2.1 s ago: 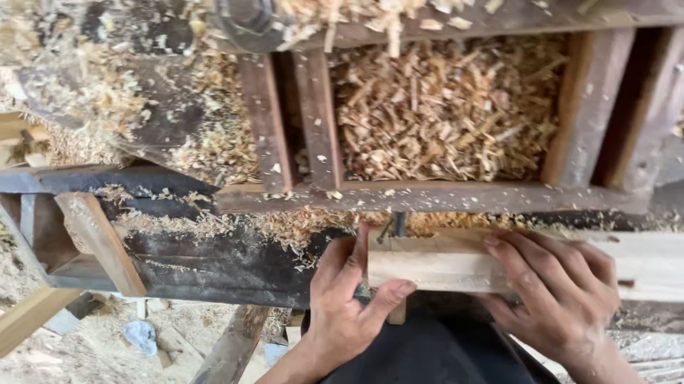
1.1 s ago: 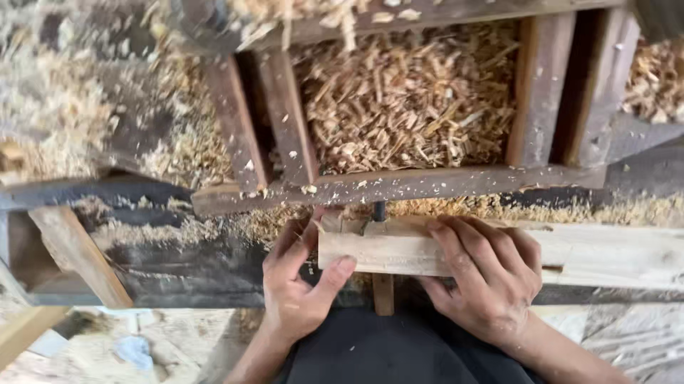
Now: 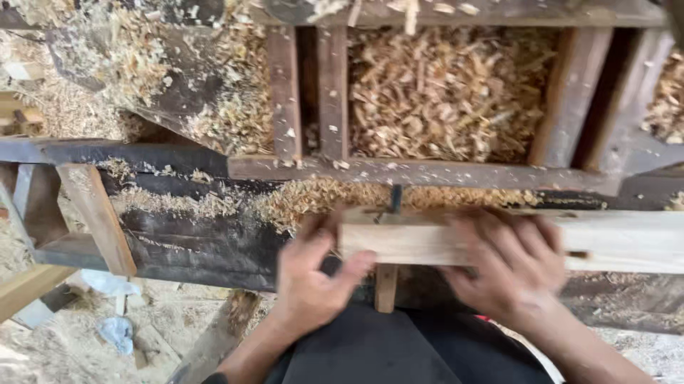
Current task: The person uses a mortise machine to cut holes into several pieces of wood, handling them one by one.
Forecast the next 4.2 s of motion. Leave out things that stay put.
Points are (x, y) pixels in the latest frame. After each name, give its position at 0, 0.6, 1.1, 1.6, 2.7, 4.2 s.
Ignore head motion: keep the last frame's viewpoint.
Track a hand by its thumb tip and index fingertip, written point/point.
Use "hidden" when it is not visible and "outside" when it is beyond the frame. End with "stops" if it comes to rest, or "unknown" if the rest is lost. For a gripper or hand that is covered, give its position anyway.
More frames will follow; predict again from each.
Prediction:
pale wooden beam with mortise slots: (524, 239) (522, 248) (509, 328) (520, 324) outside hidden
pale wooden beam with pencil marks: hidden (242, 253) (242, 253) (242, 253) (242, 253) (225, 261)
left hand: (374, 258)/(355, 223) (370, 250)/(356, 219) (353, 317)/(338, 290) (390, 342)/(374, 287) outside/(3, 293) (206, 286)/(209, 297)
right hand: (450, 247)/(458, 220) (446, 245)/(463, 205) (427, 322)/(441, 310) (518, 308)/(529, 272) (416, 264)/(402, 234) (463, 275)/(459, 247)

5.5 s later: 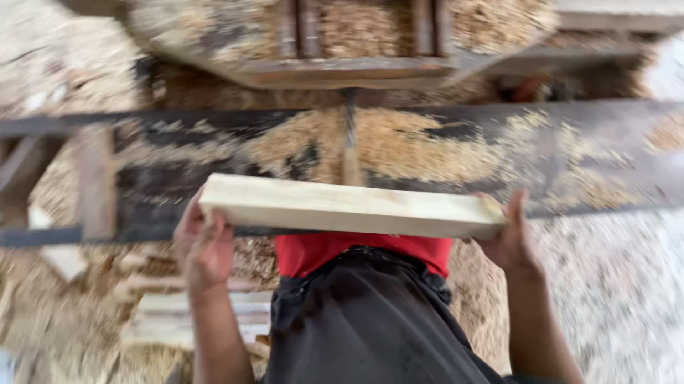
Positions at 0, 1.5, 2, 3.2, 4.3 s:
pale wooden beam with pencil marks: (351, 207) (232, 232) (239, 250) (225, 252) (227, 241)
left hand: (214, 215)/(210, 179) (315, 227)/(294, 168) (292, 223)/(284, 171) (286, 188)/(274, 152) (286, 202)/(275, 149)
right hand: (528, 177)/(463, 182) (388, 223)/(409, 182) (370, 209)/(385, 182) (360, 195)/(375, 170) (361, 184)/(375, 164)

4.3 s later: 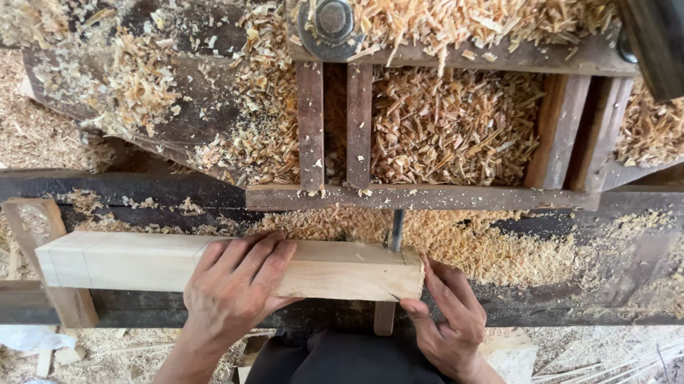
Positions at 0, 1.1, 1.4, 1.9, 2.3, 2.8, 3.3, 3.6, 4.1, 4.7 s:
pale wooden beam with pencil marks: (230, 266) (235, 256) (233, 257) (241, 276) (241, 274) (235, 261) (238, 279) (235, 278) stops
left hand: (300, 296)/(288, 237) (306, 281)/(285, 224) (337, 280)/(308, 223) (341, 302)/(326, 252) (340, 297)/(326, 248) (340, 281)/(316, 236) (337, 298)/(327, 254) (321, 285)/(325, 251) (320, 283)/(324, 256) (329, 285)/(325, 254)
right hand: (401, 298)/(422, 262) (404, 281)/(423, 242) (410, 274)/(432, 229) (400, 310)/(431, 262) (397, 313)/(429, 261) (397, 293)/(427, 246) (463, 310)/(438, 278) (497, 301)/(442, 290) (494, 300)/(443, 289) (469, 299)/(436, 292)

